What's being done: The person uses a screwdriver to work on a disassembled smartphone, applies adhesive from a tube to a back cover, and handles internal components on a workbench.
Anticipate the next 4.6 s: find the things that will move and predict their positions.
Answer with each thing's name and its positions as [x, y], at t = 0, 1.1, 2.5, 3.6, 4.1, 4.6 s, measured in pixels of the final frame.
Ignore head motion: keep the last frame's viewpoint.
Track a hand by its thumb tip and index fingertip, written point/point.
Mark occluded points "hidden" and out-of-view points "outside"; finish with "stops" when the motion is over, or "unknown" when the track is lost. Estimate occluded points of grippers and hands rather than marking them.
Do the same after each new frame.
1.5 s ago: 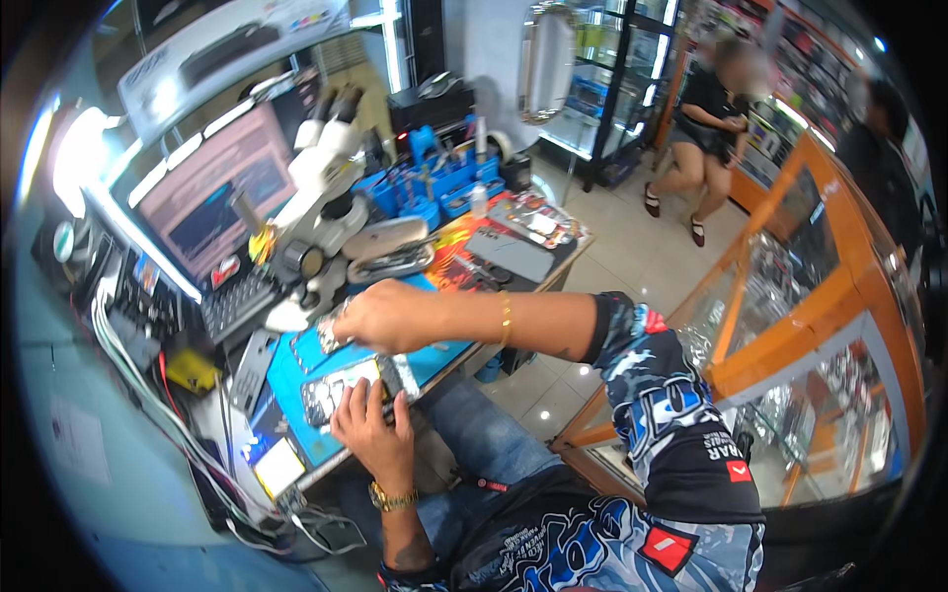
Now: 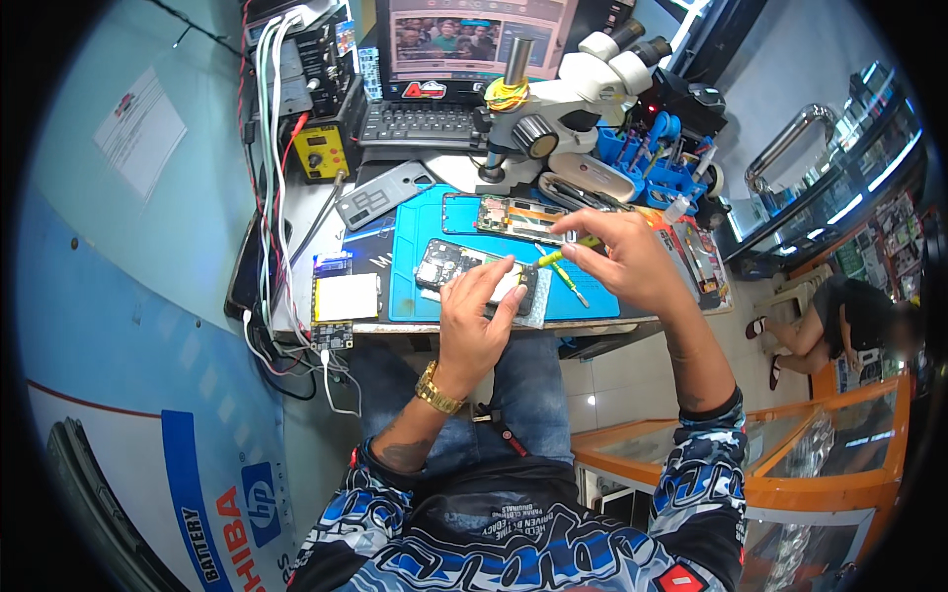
yellow-green precision screwdriver: [563, 253] [539, 273] [553, 284] [555, 279] [552, 277] [547, 279]
left hand: [520, 294]/[511, 259] [456, 278]/[478, 275] [503, 308]/[512, 280] stops
right hand: [565, 251]/[560, 231] [568, 281]/[566, 268] [568, 282]/[569, 275] [538, 283]/[542, 268] [550, 278]/[545, 260] [542, 281]/[536, 260]

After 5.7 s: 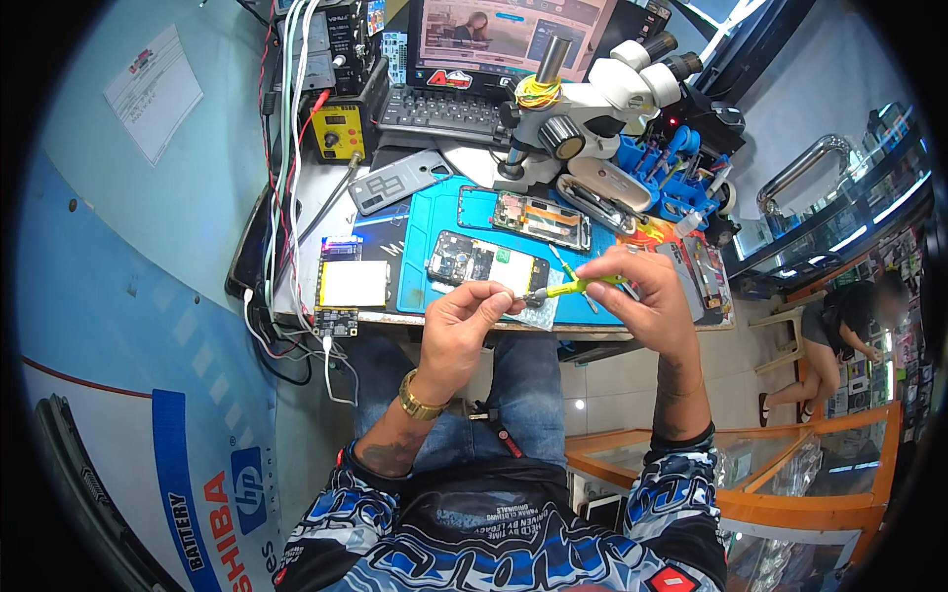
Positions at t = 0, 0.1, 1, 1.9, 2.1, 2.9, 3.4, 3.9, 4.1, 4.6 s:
yellow-green precision screwdriver: [567, 289] [569, 287] [567, 282] [563, 288] [554, 290] [546, 291] [549, 287] [547, 287] [557, 283] [561, 294]
left hand: [503, 298]/[511, 296] [495, 293]/[507, 292] [494, 290]/[509, 281] [523, 316]/[520, 284] [526, 316]/[525, 287] [527, 315]/[526, 284] [527, 317]/[525, 281] [530, 314]/[522, 266] [531, 312]/[523, 266] [524, 314]/[527, 298]
right hand: [590, 288]/[582, 275] [593, 288]/[587, 277] [588, 282]/[589, 273] [573, 293]/[578, 283] [565, 291]/[562, 280] [549, 279]/[548, 266] [555, 283]/[553, 265] [551, 280]/[555, 265] [555, 270]/[563, 266] [571, 286]/[570, 280]

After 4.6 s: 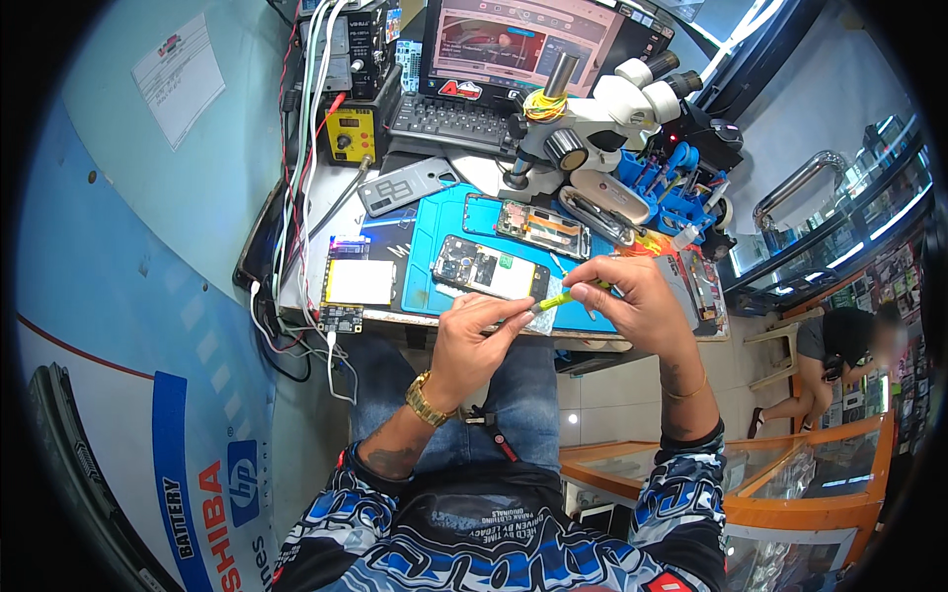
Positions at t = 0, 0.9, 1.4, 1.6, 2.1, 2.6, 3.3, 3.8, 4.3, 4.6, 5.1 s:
yellow-green precision screwdriver: [563, 299] [558, 289] [553, 290] [554, 290] [553, 288] [554, 293] [585, 273] [578, 280] [579, 272] stops
left hand: [526, 318]/[529, 303] [479, 282]/[496, 283] stops
right hand: [573, 291]/[571, 286] [579, 295]/[576, 285] [572, 300]/[568, 287] [573, 299]/[572, 286] [572, 303]/[570, 286] [576, 303]/[573, 291] [599, 273]/[599, 267] [589, 280]/[588, 273] [577, 268]/[577, 260] [569, 265]/[570, 248] [570, 275]/[565, 254]

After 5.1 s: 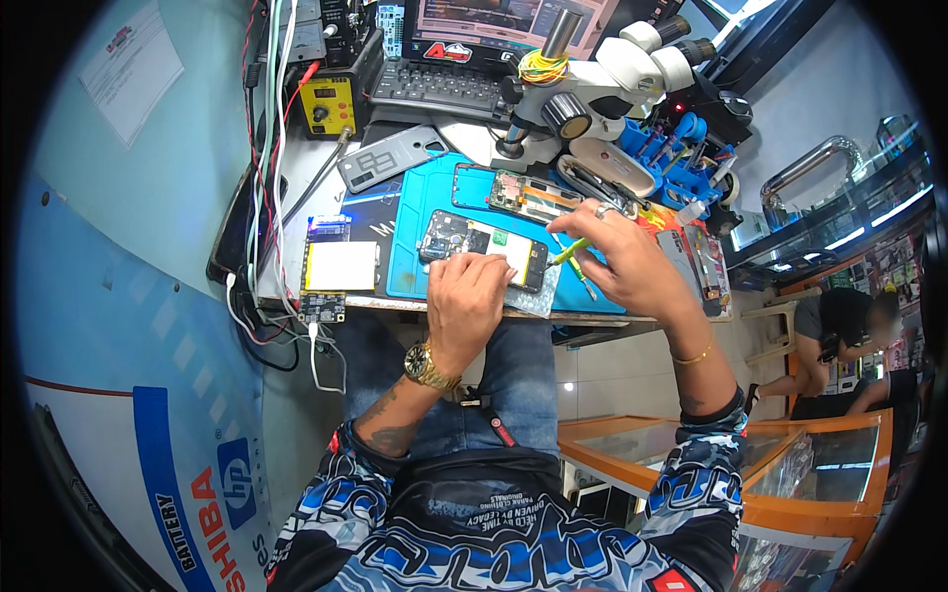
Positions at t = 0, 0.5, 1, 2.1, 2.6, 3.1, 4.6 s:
left hand: [509, 275]/[506, 270] [508, 275]/[506, 268] [506, 277]/[505, 267] [494, 271]/[507, 262] [504, 275]/[504, 249] [529, 305]/[520, 266] [533, 300]/[517, 247]
right hand: [570, 255]/[565, 232] [571, 246]/[570, 232] [562, 246]/[568, 236] [607, 273]/[604, 263] [609, 257]/[607, 248] [589, 248]/[589, 242] [558, 225]/[562, 216]

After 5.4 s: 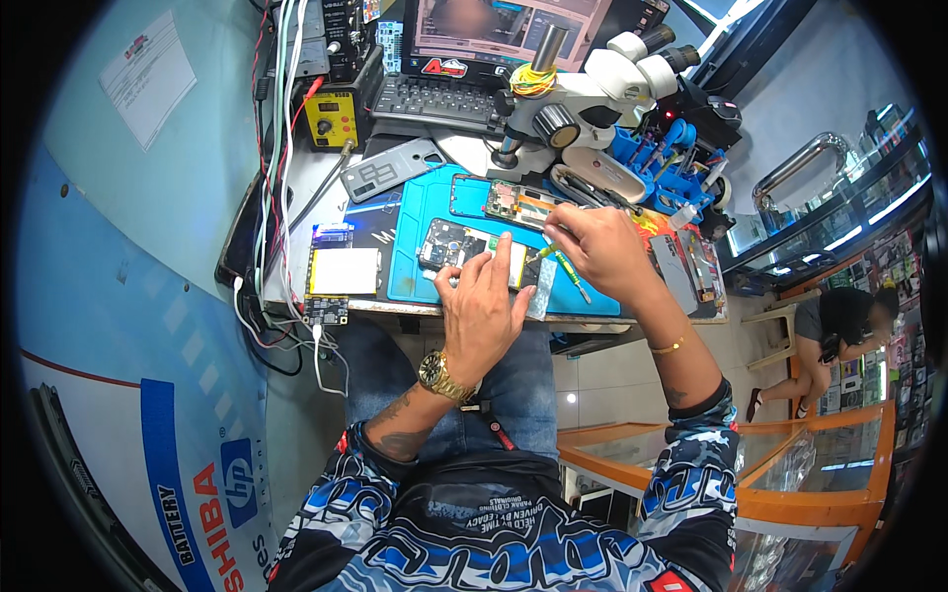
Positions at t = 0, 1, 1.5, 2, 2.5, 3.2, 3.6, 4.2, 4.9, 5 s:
yellow-green precision screwdriver: [550, 249] [563, 270] [556, 273] [558, 261] [553, 269] [573, 247] [570, 249] [567, 245] [567, 262] [567, 262]
left hand: [528, 291]/[505, 234] [512, 293]/[512, 278] [488, 287]/[485, 279] [465, 267]/[488, 270] [468, 268]/[490, 270] [530, 319]/[527, 283] [530, 318]/[528, 283] [530, 318]/[527, 283] [521, 293]/[517, 279] [519, 293]/[516, 284]
right hand: [544, 234]/[548, 223] [572, 248]/[573, 258] [567, 250]/[563, 261] [576, 264]/[579, 256] [572, 278]/[573, 264] [585, 247]/[585, 240] [581, 250]/[582, 243] [570, 242]/[577, 238] [575, 256]/[576, 254] [575, 256]/[576, 254]

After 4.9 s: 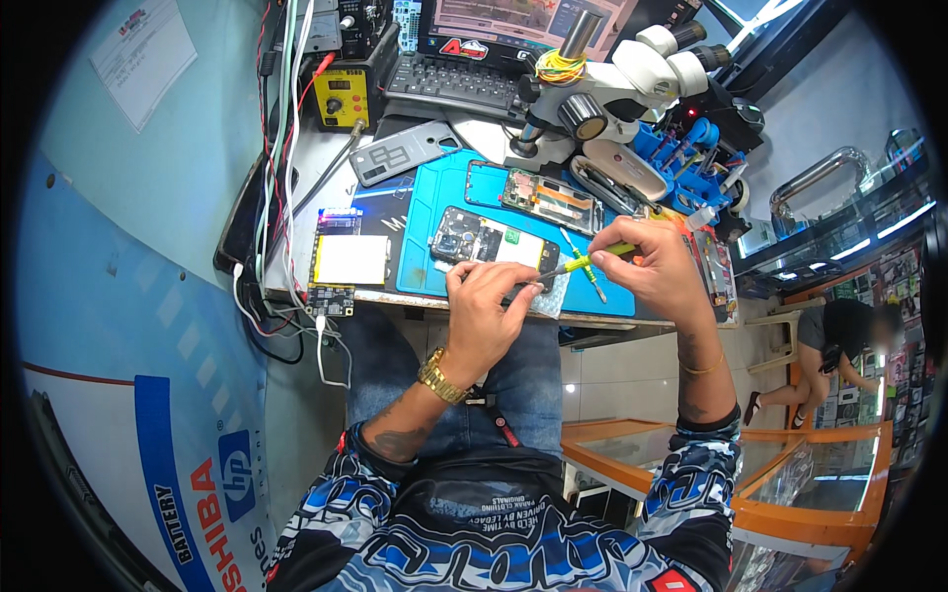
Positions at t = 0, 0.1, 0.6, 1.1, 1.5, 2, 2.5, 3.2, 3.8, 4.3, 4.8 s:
yellow-green precision screwdriver: [587, 260] [587, 261] [586, 262] [597, 243] [593, 246] [589, 233] [588, 233] [586, 232] [579, 239] [578, 269] [573, 279]
left hand: [537, 290]/[533, 275] [534, 290]/[531, 280] [533, 290]/[532, 281] [538, 304]/[533, 279] [537, 304]/[534, 281] [537, 301]/[533, 281] [538, 300]/[534, 279] [539, 294]/[539, 278] [540, 292]/[536, 255] [534, 290]/[535, 273] [518, 295]/[528, 291]
right hand: [597, 255]/[597, 253] [597, 256]/[598, 253] [595, 261]/[597, 255] [609, 243]/[614, 237] [602, 247]/[607, 241] [581, 230]/[582, 214] [580, 234]/[576, 212] [581, 221]/[579, 209] [577, 224]/[584, 214] [589, 266]/[589, 260] [581, 266]/[580, 272]

